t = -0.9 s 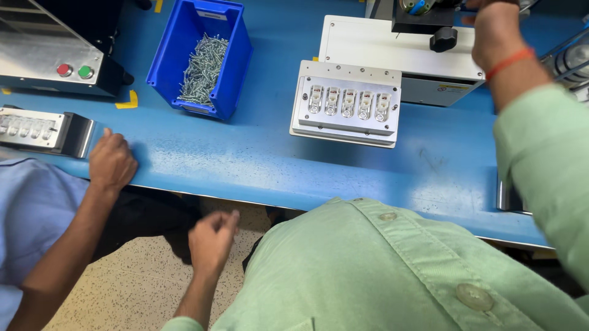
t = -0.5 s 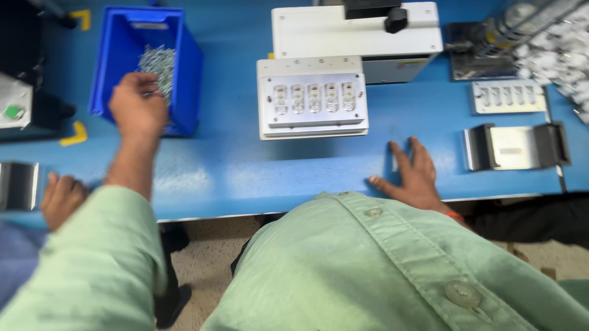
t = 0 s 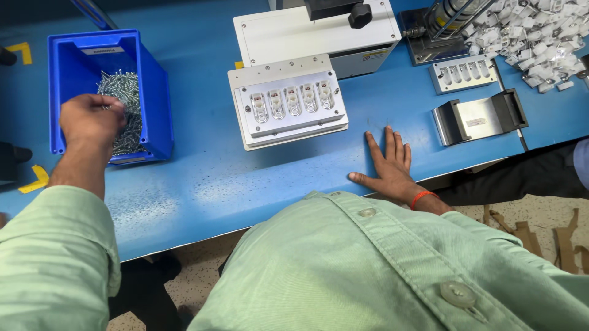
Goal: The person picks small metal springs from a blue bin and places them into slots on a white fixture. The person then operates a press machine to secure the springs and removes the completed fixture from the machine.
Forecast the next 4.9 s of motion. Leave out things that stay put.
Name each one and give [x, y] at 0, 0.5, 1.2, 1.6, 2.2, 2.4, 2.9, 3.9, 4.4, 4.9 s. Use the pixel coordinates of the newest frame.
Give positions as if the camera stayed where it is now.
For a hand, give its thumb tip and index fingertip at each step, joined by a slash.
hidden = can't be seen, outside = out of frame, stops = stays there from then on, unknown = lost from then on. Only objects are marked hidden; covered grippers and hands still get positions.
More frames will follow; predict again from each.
bunch of small metal springs: hidden [110, 113] [102, 99] [99, 92] [89, 86] [83, 79] [81, 68] [89, 62] [86, 90] [104, 99]
left hand: [123, 108]/[118, 103] [94, 103]/[108, 96] [107, 96]/[106, 84] [107, 93]/[102, 89] [104, 83]/[94, 75] [96, 81]/[83, 66] [98, 68]/[82, 49] [103, 65]/[95, 51] [100, 91]/[98, 87] [111, 98]/[111, 100]

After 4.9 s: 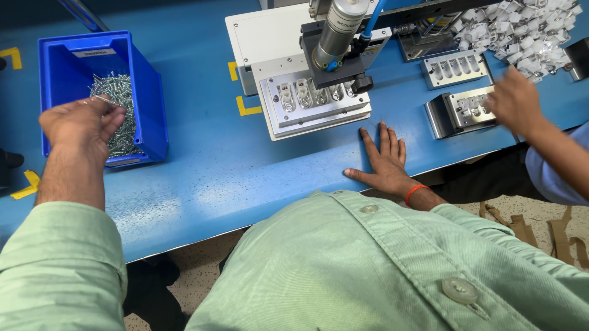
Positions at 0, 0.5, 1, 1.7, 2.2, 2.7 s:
bunch of small metal springs: [99, 100] [101, 110] [102, 120] [325, 124] [320, 135] [317, 146]
single small metal spring: hidden hidden hidden [356, 126] [381, 74] [378, 88]
left hand: [106, 99]/[107, 101] [120, 116]/[117, 120] [97, 118]/[97, 116] [338, 122]/[349, 113] [336, 131]/[338, 125] [335, 143]/[340, 138]

